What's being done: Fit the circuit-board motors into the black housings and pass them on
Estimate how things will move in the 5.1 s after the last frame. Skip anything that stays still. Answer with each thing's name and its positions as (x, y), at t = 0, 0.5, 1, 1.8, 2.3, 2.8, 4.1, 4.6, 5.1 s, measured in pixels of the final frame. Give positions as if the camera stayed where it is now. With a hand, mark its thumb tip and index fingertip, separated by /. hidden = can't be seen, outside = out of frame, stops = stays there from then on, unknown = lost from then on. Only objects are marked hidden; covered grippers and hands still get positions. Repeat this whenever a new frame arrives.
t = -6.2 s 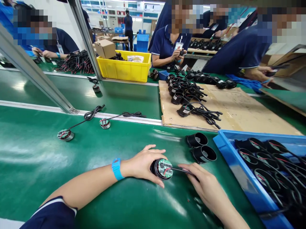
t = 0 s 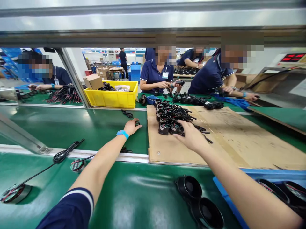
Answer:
circuit-board motor with cable: (137, 123) outside outside outside outside hidden outside outside outside
black round housing: (188, 188) (188, 188) (188, 188) (188, 188) (189, 189) outside outside outside (125, 228)
left hand: (142, 125)/(139, 122) outside/(118, 197) outside outside (197, 224)/(187, 175) outside/(156, 214) outside outside/(132, 213) outside/(131, 206)
right hand: (175, 135)/(177, 122) (133, 195)/(132, 193) outside outside unknown

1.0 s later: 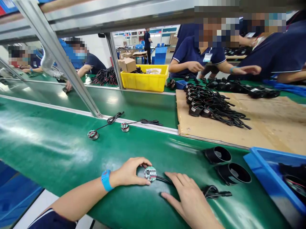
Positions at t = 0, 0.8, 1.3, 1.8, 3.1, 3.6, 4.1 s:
circuit-board motor with cable: (150, 173) (152, 173) (178, 182) (268, 212) (173, 174) (164, 157) (166, 158)
black round housing: (218, 155) (218, 155) (217, 153) (175, 168) (168, 179) (162, 164) (163, 164)
left hand: (150, 187)/(152, 164) (145, 177)/(148, 160) (221, 175)/(217, 144) (170, 182)/(188, 160) (174, 199)/(177, 168) (168, 176)/(167, 158) (167, 178)/(166, 155)
right hand: (164, 192)/(166, 175) (146, 181)/(153, 171) unknown

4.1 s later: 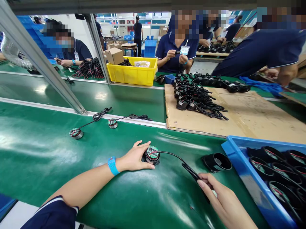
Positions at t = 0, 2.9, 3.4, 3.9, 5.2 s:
circuit-board motor with cable: (153, 153) outside outside (225, 187) (194, 113)
black round housing: (151, 158) outside outside (217, 186) (192, 116)
left hand: (155, 172)/(154, 149) outside outside outside (150, 128)/(145, 113)
right hand: (200, 182)/(198, 179) (207, 227)/(230, 214) outside/(242, 227) (214, 192)/(232, 174) (209, 132)/(209, 119)

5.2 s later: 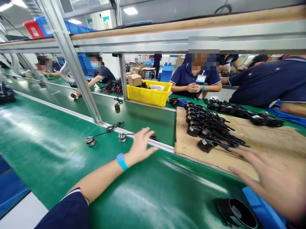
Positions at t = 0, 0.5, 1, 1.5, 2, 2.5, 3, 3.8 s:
circuit-board motor with cable: (122, 137) (123, 144) (129, 155) (145, 211) outside outside outside (191, 227)
black round housing: (237, 213) (237, 213) (237, 213) (237, 213) (237, 213) (237, 213) (188, 222) (180, 224)
left hand: (156, 149)/(153, 133) (125, 147)/(127, 137) (134, 163)/(131, 152) outside/(150, 201) outside outside/(226, 186) outside/(196, 214) outside/(191, 215)
right hand: (220, 168)/(221, 153) (141, 142)/(143, 134) (146, 150)/(147, 141) (170, 208)/(167, 209) outside outside outside/(224, 227) outside/(194, 221)

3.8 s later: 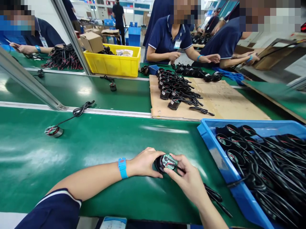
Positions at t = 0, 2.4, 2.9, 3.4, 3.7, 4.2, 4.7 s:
circuit-board motor with cable: (168, 163) (197, 166) (217, 189) (194, 161) (178, 116) (175, 100) (175, 100)
black round housing: (160, 165) (192, 167) (209, 183) (190, 162) (174, 117) (174, 103) (174, 103)
circuit-board motor with cable: (113, 87) (113, 87) (143, 86) (136, 116) (129, 137) (124, 135) (127, 138)
left hand: (164, 180)/(167, 156) (156, 114)/(153, 106) (144, 88)/(142, 84) (137, 123)/(129, 104) (133, 151)/(132, 132) (129, 147)/(133, 134) (131, 147)/(134, 138)
right hand: (167, 171)/(169, 159) (197, 174)/(216, 160) (198, 174)/(214, 165) (190, 165)/(203, 156) (168, 120)/(179, 109) (162, 128)/(172, 117) unknown

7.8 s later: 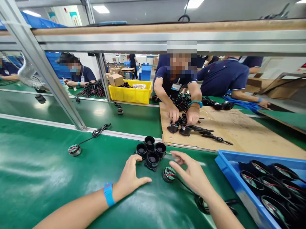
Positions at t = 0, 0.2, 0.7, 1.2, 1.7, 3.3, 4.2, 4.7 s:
circuit-board motor with cable: (169, 174) (169, 174) (168, 179) (166, 182) (164, 187) (189, 174) (212, 185) hidden
black round housing: (153, 160) (152, 160) (161, 183) (161, 186) (158, 189) (186, 174) (206, 180) hidden
circuit-board motor with cable: (120, 111) (120, 111) (120, 111) (120, 111) (120, 111) (146, 112) (124, 151) (119, 152)
left hand: (150, 179)/(142, 160) (152, 179)/(146, 156) (161, 195)/(163, 166) (169, 208)/(166, 175) (161, 200)/(165, 178) (148, 114)/(144, 113) (126, 165)/(124, 150) (124, 162)/(124, 150)
right hand: (170, 161)/(169, 153) (168, 179)/(170, 166) (170, 188)/(166, 171) (166, 189)/(162, 174) (161, 191)/(161, 177) (185, 182)/(190, 165) (190, 179)/(200, 166) unknown

